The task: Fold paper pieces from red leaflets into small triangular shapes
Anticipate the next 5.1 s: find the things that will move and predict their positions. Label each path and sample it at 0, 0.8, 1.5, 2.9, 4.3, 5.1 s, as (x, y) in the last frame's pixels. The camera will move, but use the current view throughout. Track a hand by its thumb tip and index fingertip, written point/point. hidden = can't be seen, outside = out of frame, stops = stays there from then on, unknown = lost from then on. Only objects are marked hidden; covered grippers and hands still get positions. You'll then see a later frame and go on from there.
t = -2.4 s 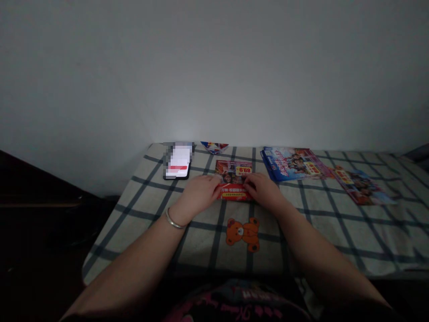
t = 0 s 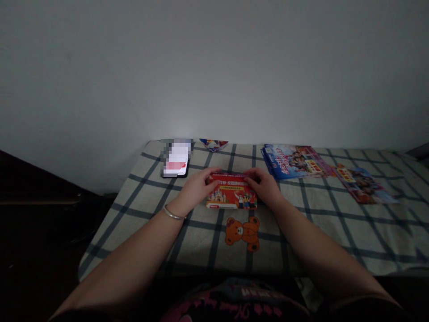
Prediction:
left hand: (217, 181)/(220, 170) (215, 176)/(219, 170) (216, 177)/(218, 170) (210, 174)/(215, 173) (211, 176)/(216, 177) (224, 190)/(217, 179)
right hand: (245, 179)/(244, 176) (246, 178)/(244, 173) (248, 175)/(245, 170) (245, 177)/(242, 174) (245, 175)/(238, 175) (234, 190)/(239, 176)

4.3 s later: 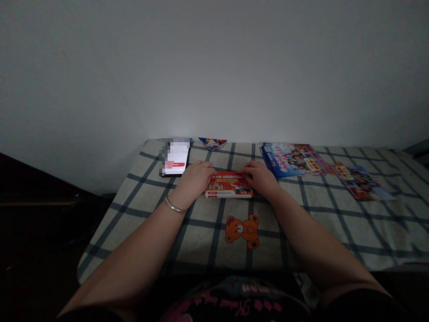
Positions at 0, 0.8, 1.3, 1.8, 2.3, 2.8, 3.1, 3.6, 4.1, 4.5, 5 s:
left hand: (210, 175)/(215, 176) (223, 189)/(216, 178) (228, 196)/(217, 178) (226, 196)/(217, 181) (226, 197)/(218, 181) (222, 199)/(215, 181) (218, 199)/(215, 179) (212, 200)/(216, 178) (210, 199)/(218, 185) (225, 199)/(229, 193) (226, 198)/(228, 191)
right hand: (244, 174)/(237, 173) (233, 188)/(238, 174) (232, 194)/(238, 175) (232, 198)/(238, 174) (233, 200)/(237, 174) (235, 201)/(238, 173) (236, 201)/(238, 174) (243, 200)/(243, 175) (246, 200)/(248, 179) (241, 202)/(238, 188) (235, 197)/(233, 193)

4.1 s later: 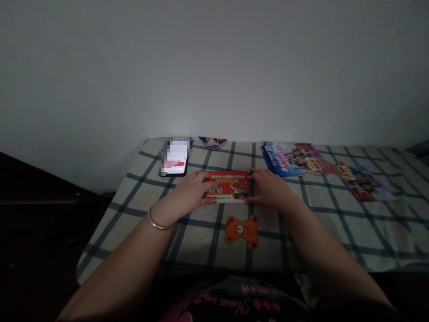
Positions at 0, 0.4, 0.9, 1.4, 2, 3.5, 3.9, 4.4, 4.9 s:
red printed leaflet: (227, 186) (228, 184) (228, 180) (227, 175) (228, 177) (225, 173) (227, 172) stops
left hand: (209, 199)/(218, 185) (224, 199)/(228, 193) (226, 198)/(228, 190) (226, 188)/(225, 188) (230, 187)/(228, 188) (222, 181)/(223, 181) (228, 185)/(229, 185) (221, 183)/(222, 184) (215, 181)/(216, 182)
right hand: (246, 200)/(248, 179) (241, 202)/(238, 188) (235, 196)/(233, 193) (236, 188)/(236, 189) (236, 189)/(234, 190) (241, 182)/(239, 183) (233, 186)/(233, 188) (238, 186)/(237, 188) (244, 183)/(243, 185)

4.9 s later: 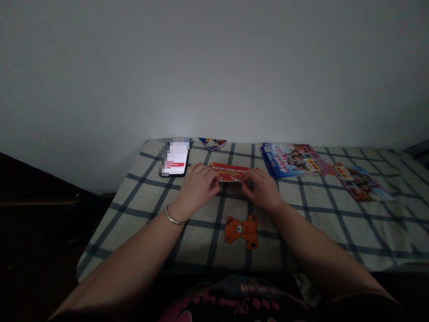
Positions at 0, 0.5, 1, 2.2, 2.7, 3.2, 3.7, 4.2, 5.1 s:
red printed leaflet: (229, 174) (233, 171) (234, 170) (235, 178) (240, 184) (238, 183) (236, 184) (234, 188) (234, 189)
left hand: (215, 182)/(216, 182) (210, 179)/(212, 180) (220, 183)/(224, 176) (222, 191)/(227, 189) (222, 192)/(229, 187) (222, 192)/(228, 188) (223, 189)/(228, 178) (228, 190)/(228, 172) (225, 183)/(225, 183)
right hand: (243, 183)/(243, 185) (253, 177)/(252, 178) (249, 181)/(246, 182) (246, 192)/(241, 193) (248, 197)/(248, 199) (245, 183)/(242, 180) (241, 180)/(239, 181) (237, 182)/(235, 182) (236, 182)/(237, 180)

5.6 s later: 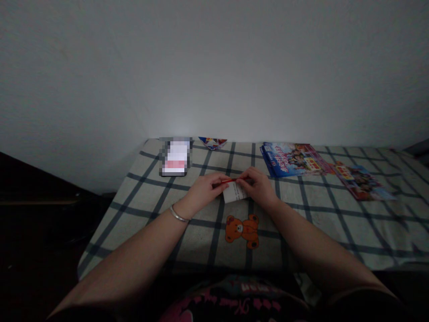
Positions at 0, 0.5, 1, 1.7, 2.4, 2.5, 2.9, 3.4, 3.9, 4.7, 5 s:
red printed leaflet: (234, 190) (231, 186) (230, 188) (239, 179) (235, 185) (234, 188) (233, 188) (230, 188) (230, 185) stops
left hand: (227, 185)/(231, 182) (223, 178)/(225, 173) (225, 180)/(226, 177) (227, 186)/(229, 185) (226, 183)/(226, 180) (225, 182)/(225, 174) (225, 182)/(228, 177) (221, 177)/(222, 176) (221, 177)/(221, 175) stops
right hand: (238, 180)/(239, 183) (238, 181)/(240, 180) (233, 185)/(234, 181) (249, 172)/(247, 173) (241, 177)/(240, 180) (238, 180)/(236, 182) (237, 180)/(235, 182) (236, 181)/(234, 176) (238, 180)/(236, 177) stops

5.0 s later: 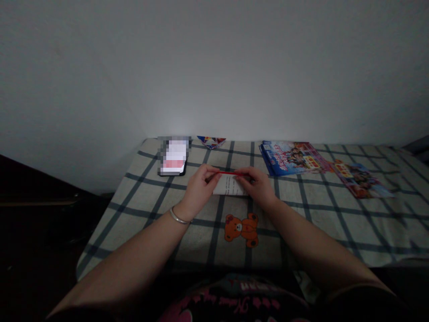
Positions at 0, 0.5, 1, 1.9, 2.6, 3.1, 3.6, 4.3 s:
left hand: (220, 175)/(217, 173) (219, 175)/(219, 173) (213, 169)/(211, 170) (215, 175)/(216, 175) (218, 176)/(219, 178) (221, 182)/(215, 181) (222, 183)/(217, 181) (221, 184)/(218, 182)
right hand: (238, 178)/(234, 175) (238, 177)/(234, 175) (237, 177)/(235, 172) (240, 176)/(238, 174) (240, 175)/(235, 173) (236, 183)/(235, 175) (235, 183)/(235, 175) (230, 187)/(234, 177)

